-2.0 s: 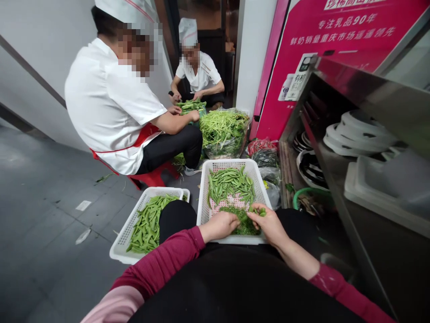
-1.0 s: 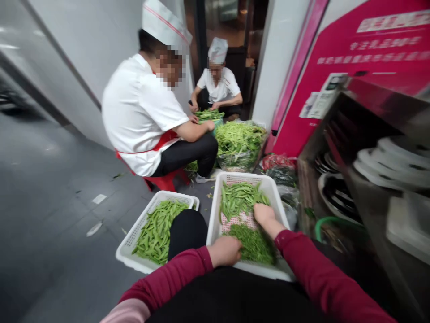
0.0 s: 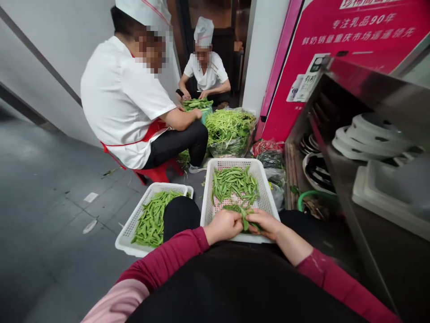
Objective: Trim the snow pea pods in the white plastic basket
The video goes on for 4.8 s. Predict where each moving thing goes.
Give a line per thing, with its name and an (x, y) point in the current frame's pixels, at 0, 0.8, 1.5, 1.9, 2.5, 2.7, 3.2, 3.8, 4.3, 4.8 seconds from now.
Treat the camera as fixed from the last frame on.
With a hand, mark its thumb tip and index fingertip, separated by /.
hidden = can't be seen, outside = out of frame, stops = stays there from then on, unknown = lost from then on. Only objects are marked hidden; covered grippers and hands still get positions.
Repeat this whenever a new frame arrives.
handful of green snow pea pods: (247, 220) (243, 222) (243, 199) (243, 209) (259, 209) (258, 212) (252, 217) (259, 190) (245, 198) (248, 207)
left hand: (235, 218)/(234, 224) (236, 225)/(230, 227) (230, 222)/(233, 224) (239, 208)/(239, 214) (236, 219)/(232, 224) (240, 211)/(240, 221) (240, 222)/(239, 226) (227, 224)/(233, 222) (233, 208)/(234, 213) (238, 209)/(235, 213)
right hand: (245, 218)/(240, 220) (239, 230)/(243, 230) (245, 200)/(244, 201) (247, 209)/(245, 207) (247, 207)/(250, 205) (251, 203)/(254, 203) (251, 214)/(249, 210) (252, 188)/(253, 189) (243, 201)/(241, 198) (240, 209)/(242, 206)

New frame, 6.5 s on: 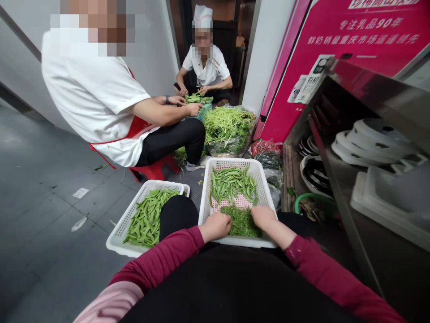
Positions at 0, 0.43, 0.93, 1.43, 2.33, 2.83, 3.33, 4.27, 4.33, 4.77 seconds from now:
handful of green snow pea pods: hidden (263, 217) (251, 225) (258, 231) (246, 223) (253, 201) (255, 204) (259, 214) (258, 215) (244, 225)
left hand: (230, 223)/(231, 225) (243, 215)/(244, 221) (240, 222)/(241, 228) (241, 238)/(242, 243) (240, 225)/(235, 232) (223, 221)/(233, 211) (230, 218)/(233, 218) (232, 222)/(235, 213) (239, 223)/(241, 212) (234, 228)/(230, 233)
right hand: (257, 218)/(255, 217) (259, 223)/(259, 224) (245, 228)/(242, 222) (247, 235)/(247, 229) (240, 228)/(242, 228) (257, 199)/(258, 201) (253, 205)/(250, 205) (252, 207)/(254, 203) (251, 208)/(252, 204) (243, 226)/(239, 226)

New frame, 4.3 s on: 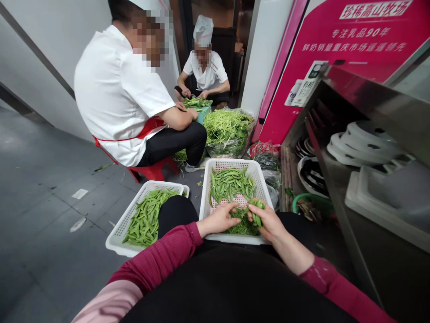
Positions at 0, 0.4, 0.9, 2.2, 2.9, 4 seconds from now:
handful of green snow pea pods: (256, 213) (243, 224) (259, 205) (247, 220) (249, 219) (247, 225)
left hand: (238, 222)/(240, 211) (234, 226)/(230, 231) (231, 219)/(232, 225) (238, 223)/(239, 229) (238, 228)/(239, 232) (237, 228)/(232, 231)
right hand: (249, 206)/(250, 203) (242, 224)/(238, 224) (257, 192)/(257, 195) (239, 215)/(240, 214) (242, 211)/(243, 210) (240, 233)/(240, 230)

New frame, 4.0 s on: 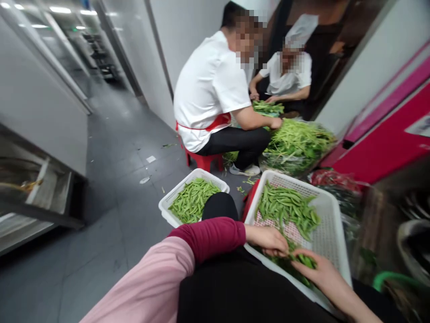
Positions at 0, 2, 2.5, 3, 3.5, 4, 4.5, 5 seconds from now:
small bunch of green snow pea pods: hidden (294, 231) (304, 233) (306, 238) (321, 236) (313, 250) (343, 251) (296, 237)
left hand: (288, 256)/(281, 256) (269, 240)/(271, 241) (301, 228)/(296, 233) (301, 230)/(298, 234) (286, 237)/(280, 239) (294, 246)/(288, 250) (283, 240)/(278, 246) (289, 244)/(286, 243)
right hand: (290, 263)/(289, 259) (296, 231)/(298, 234) (300, 239)/(300, 240) (307, 244)/(302, 241) (316, 239)/(311, 235) (312, 245)/(312, 233) (357, 243)/(352, 246) (302, 231)/(300, 234)

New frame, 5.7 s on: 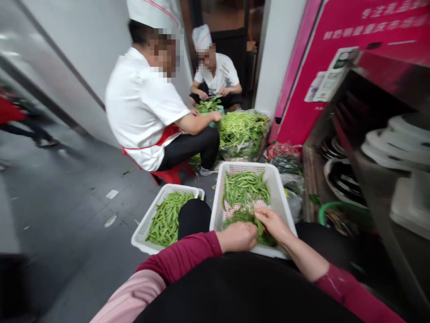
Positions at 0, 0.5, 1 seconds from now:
small bunch of green snow pea pods: (258, 224) (261, 230) (264, 236)
left hand: (253, 239)/(253, 239) (248, 232)/(250, 219) (256, 245)/(252, 246)

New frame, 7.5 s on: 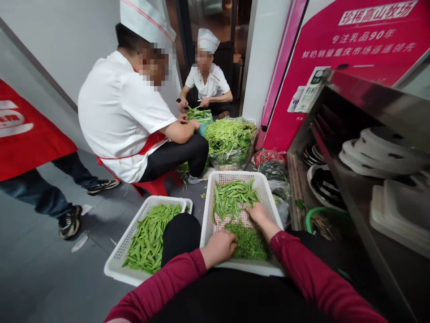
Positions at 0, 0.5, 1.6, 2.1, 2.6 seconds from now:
small bunch of green snow pea pods: (260, 225) (252, 230) (253, 240) (251, 231) (248, 224)
left hand: (235, 245)/(236, 245) (245, 229)/(245, 236) (245, 244)/(241, 255) (230, 247)/(236, 240) (240, 225)/(242, 225)
right hand: (246, 208)/(249, 210) (248, 231)/(249, 230) (243, 249)/(247, 251) (248, 205)/(251, 204) (245, 232)/(245, 233)

